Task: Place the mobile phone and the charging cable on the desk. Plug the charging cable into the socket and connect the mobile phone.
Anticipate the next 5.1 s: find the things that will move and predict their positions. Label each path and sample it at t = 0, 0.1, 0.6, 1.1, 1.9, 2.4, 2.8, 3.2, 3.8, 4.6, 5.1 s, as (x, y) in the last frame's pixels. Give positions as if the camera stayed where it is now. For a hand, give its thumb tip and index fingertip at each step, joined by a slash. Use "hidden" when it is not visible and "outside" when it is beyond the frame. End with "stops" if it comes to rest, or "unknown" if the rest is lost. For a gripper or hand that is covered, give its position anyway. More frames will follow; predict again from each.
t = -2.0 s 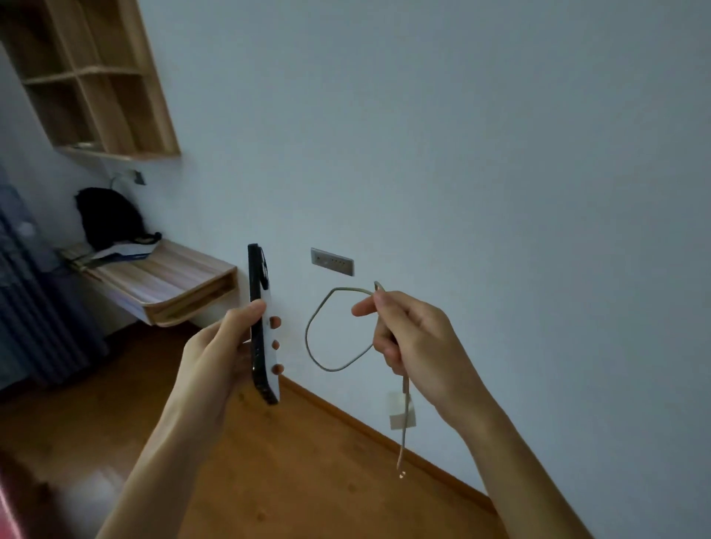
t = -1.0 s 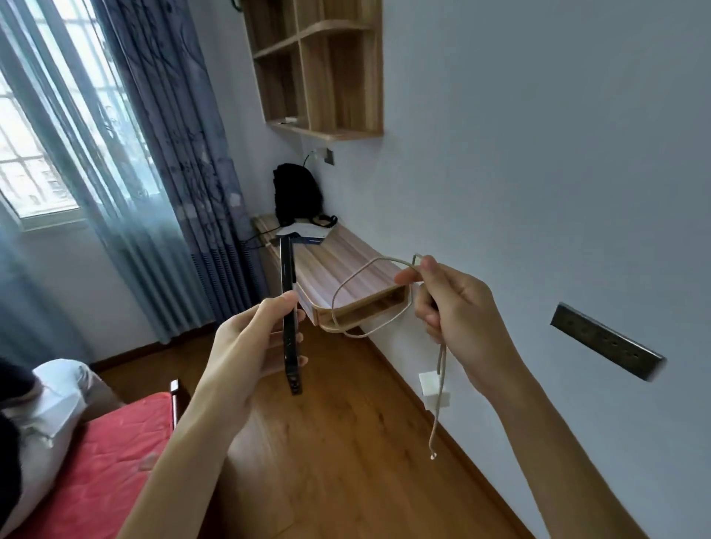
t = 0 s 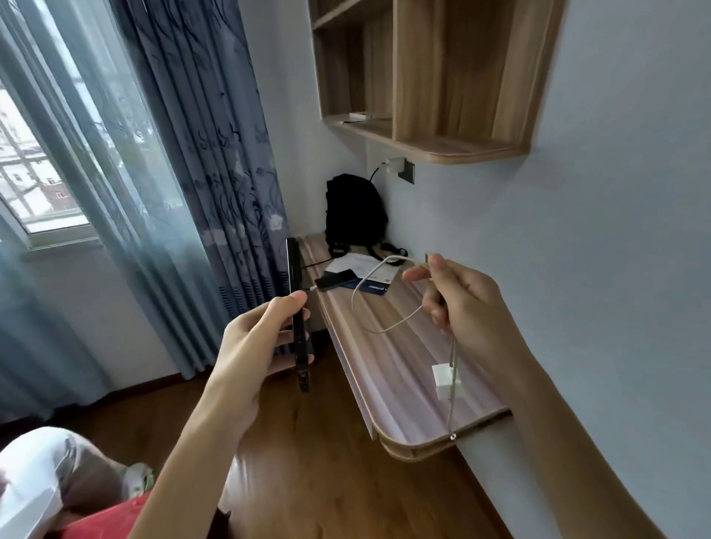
black mobile phone: (298, 315) (281, 288) (263, 235) (308, 243) (346, 266) (354, 263) (353, 290) (352, 300) stops
white charging cable with plug adapter: (425, 306) (393, 282) (339, 229) (359, 243) (389, 294) (387, 293) (392, 298) (390, 301) (373, 264) (354, 231) (365, 231)
left hand: (304, 297)/(315, 310) (281, 271)/(295, 285) (258, 223)/(270, 236) (308, 236)/(314, 244) (349, 260)/(351, 264) (358, 254)/(357, 259) (359, 290)/(353, 283) (349, 307)/(347, 293) (353, 255)/(355, 254) (374, 179)/(377, 180) (388, 180)/(393, 177)
right hand: (435, 252)/(404, 277) (399, 235)/(373, 257) (346, 203)/(336, 220) (361, 230)/(352, 240) (401, 280)/(390, 283) (414, 293)/(406, 296) (379, 303)/(383, 312) (386, 307)/(387, 309) (387, 237)/(396, 234) (378, 179)/(386, 177) (392, 177)/(398, 176)

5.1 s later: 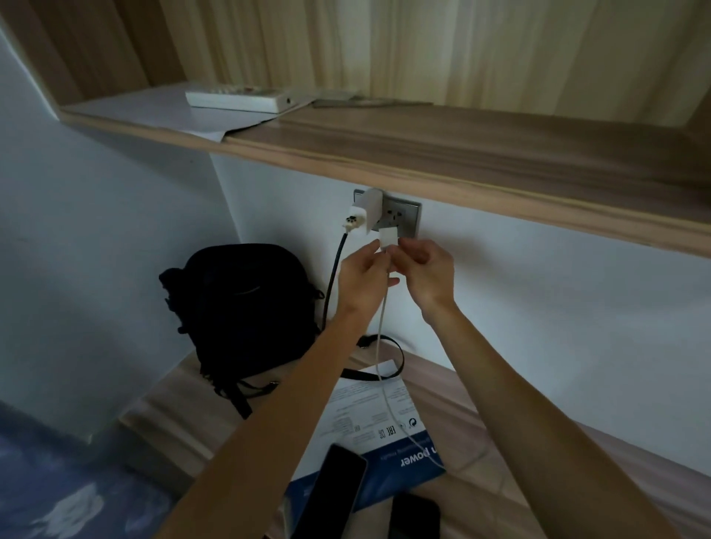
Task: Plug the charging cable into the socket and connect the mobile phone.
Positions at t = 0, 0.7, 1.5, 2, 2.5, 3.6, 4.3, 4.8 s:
white charging cable with plug adapter: (384, 395) (381, 376) (387, 391) (392, 384) (384, 391) (373, 379) (372, 390) (363, 377)
left hand: (384, 257)/(376, 242) (390, 245)/(393, 230) (377, 248)/(380, 227) (373, 228)/(381, 213) (385, 215)/(386, 201) (377, 227)/(390, 219) (361, 286)/(362, 258) (361, 383)/(365, 379)
right hand: (391, 248)/(398, 242) (389, 241)/(396, 240) (391, 227)/(401, 228) (389, 222)/(387, 230) (389, 217)/(386, 232) (393, 228)/(389, 239) (399, 257)/(401, 248) (376, 423)/(365, 406)

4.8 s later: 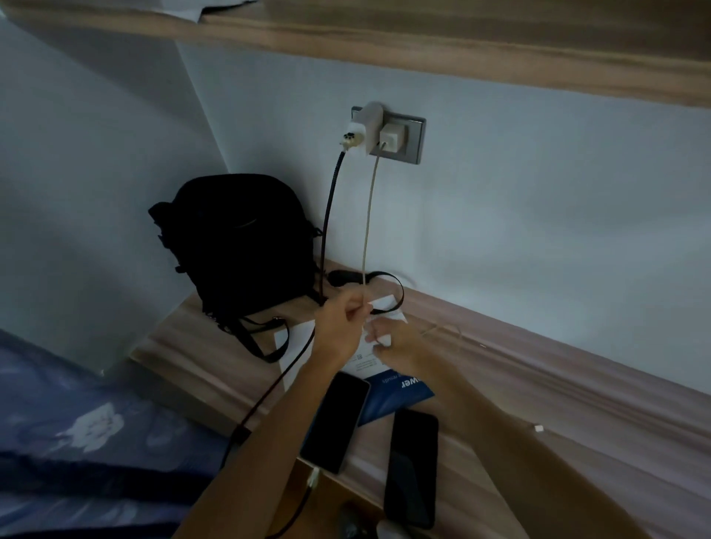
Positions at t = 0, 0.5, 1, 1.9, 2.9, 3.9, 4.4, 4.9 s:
black mobile phone: (412, 467) (412, 467) (412, 467) (412, 467) (412, 467) (420, 447) (426, 447) (427, 447)
white charging cable with plug adapter: (364, 306) (362, 344) (371, 365) (299, 396) (364, 370) (354, 371) (349, 362) (349, 360)
left hand: (363, 309)/(367, 305) (360, 331)/(361, 328) (416, 420)/(432, 419) (351, 464)/(343, 474) (381, 513)/(380, 518) (459, 470)/(403, 458) (468, 463)/(425, 467) (470, 463)/(419, 461)
right hand: (378, 347)/(367, 332) (422, 392)/(419, 401) (454, 422)/(447, 426) (470, 439)/(467, 443) (489, 500)/(485, 491) outside (454, 516)/(447, 538) (452, 513)/outside

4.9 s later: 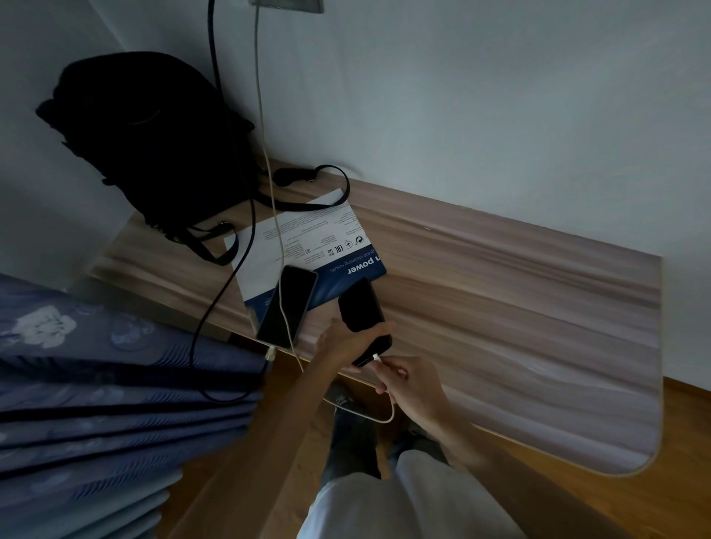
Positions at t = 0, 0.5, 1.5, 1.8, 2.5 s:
left hand: (393, 324)/(359, 331) (395, 323)/(362, 336) (397, 338)/(344, 330) (393, 347)/(343, 332) (360, 331)/(333, 301)
right hand: (375, 362)/(372, 383) (373, 362)/(371, 384) (374, 374)/(373, 378) (373, 376)/(374, 372) (381, 321)/(377, 314)

